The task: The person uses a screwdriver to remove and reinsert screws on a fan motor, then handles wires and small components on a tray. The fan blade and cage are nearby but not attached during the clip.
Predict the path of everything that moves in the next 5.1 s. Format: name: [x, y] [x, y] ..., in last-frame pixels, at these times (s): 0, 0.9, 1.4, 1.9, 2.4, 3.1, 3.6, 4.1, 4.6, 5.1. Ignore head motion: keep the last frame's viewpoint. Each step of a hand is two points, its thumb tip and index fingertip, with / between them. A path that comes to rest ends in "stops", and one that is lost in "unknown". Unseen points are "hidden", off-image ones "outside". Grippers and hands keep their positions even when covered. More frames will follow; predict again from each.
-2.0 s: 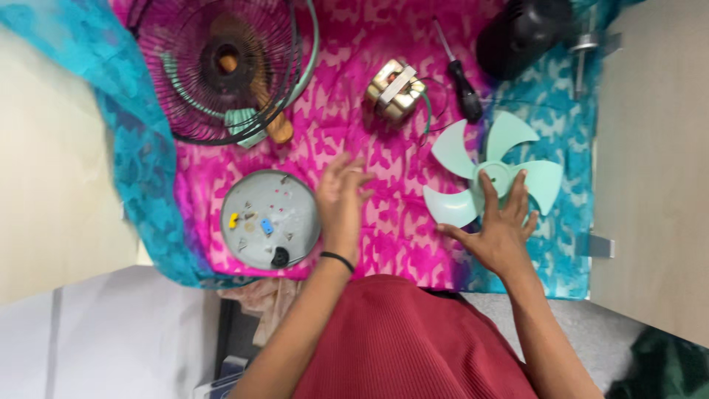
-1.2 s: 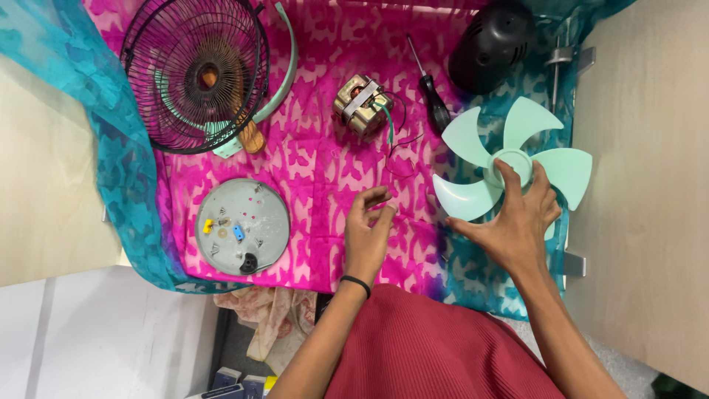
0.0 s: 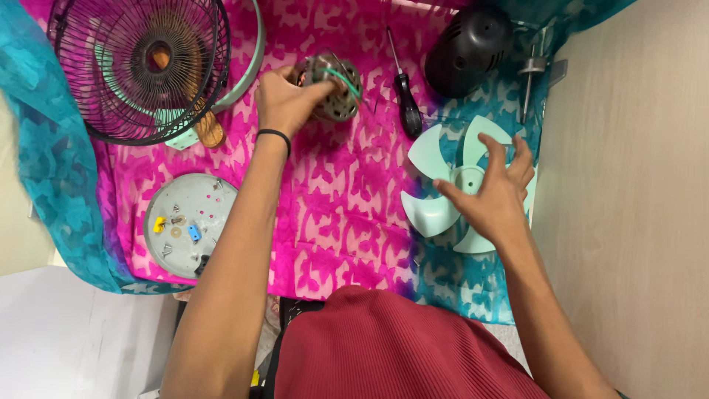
metal fan motor with wires: [331, 89] [329, 119] [349, 119] [340, 130] [350, 132] [359, 127] stops
black-handled screwdriver: [403, 86] [403, 86] [403, 86] [403, 86] [404, 84] [438, 77] [413, 104] [407, 109] [414, 99] [381, 69]
left hand: [338, 83]/[323, 78] [269, 85]/[320, 92] [286, 106]/[315, 119] [257, 113]/[293, 125] [357, 135]/[342, 121] [377, 154]/[360, 99] [379, 141]/[361, 104] [379, 141]/[360, 107] [379, 140]/[361, 106] [377, 142]/[360, 97]
right hand: [438, 188]/[485, 137] [343, 154]/[384, 85] [328, 143]/[367, 107] [318, 152]/[363, 111] [411, 116]/[422, 89] [453, 68]/[468, 57] [427, 97]/[442, 90] [419, 112]/[432, 98] [429, 98]/[445, 80] [381, 61]/[404, 32]

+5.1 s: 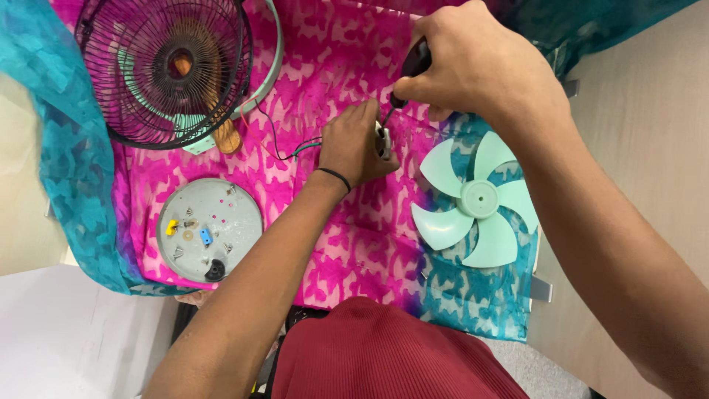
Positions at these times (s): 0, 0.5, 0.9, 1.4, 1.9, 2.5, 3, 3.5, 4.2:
metal fan motor with wires: [376, 142] [377, 139] [378, 141] [381, 142] [383, 140] [392, 149] [386, 159] [381, 132] [376, 131]
black-handled screwdriver: [404, 89] [398, 94] [394, 101] [396, 99] [391, 100] [423, 125] [451, 148] [419, 185] [397, 193]
left hand: [390, 155]/[375, 111] [393, 153]/[374, 114] [392, 156]/[379, 113] [394, 155]/[384, 114] [397, 157]/[392, 107] [403, 176]/[406, 132] [400, 174]/[385, 147] [394, 150]/[371, 115] [392, 149]/[378, 104]
right hand: [402, 79]/[426, 51] [395, 63]/[421, 64] [397, 100]/[396, 89] [402, 84]/[401, 77] [407, 100]/[392, 84] [440, 121]/[452, 105] [469, 140]/[476, 142] [420, 211]/[430, 203] [400, 226]/[405, 229]

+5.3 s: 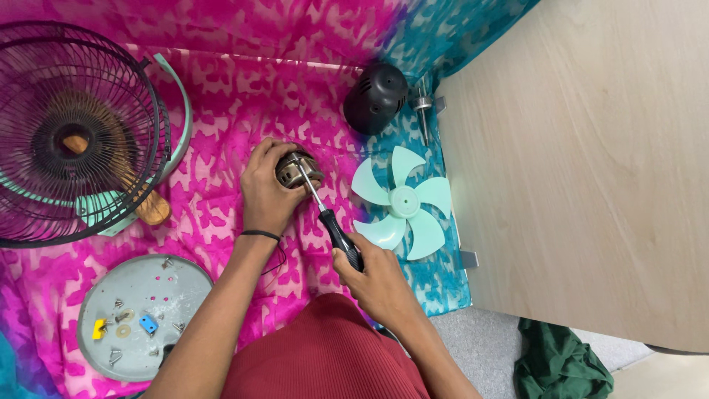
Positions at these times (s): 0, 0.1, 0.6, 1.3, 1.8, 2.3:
metal fan motor with wires: [298, 173] [297, 172] [295, 164] stops
black-handled screwdriver: [330, 221] [331, 219] [356, 199] [355, 188] stops
left hand: [317, 184]/[293, 148] [316, 182]/[292, 147] [316, 181]/[289, 146] [315, 169]/[286, 134] [313, 169]/[284, 134] [312, 168]/[290, 132]
right hand: [335, 252]/[340, 253] [336, 250]/[345, 246] [365, 214]/[377, 198] [381, 202]/[386, 183] [370, 213]/[370, 195] [373, 212]/[382, 199]

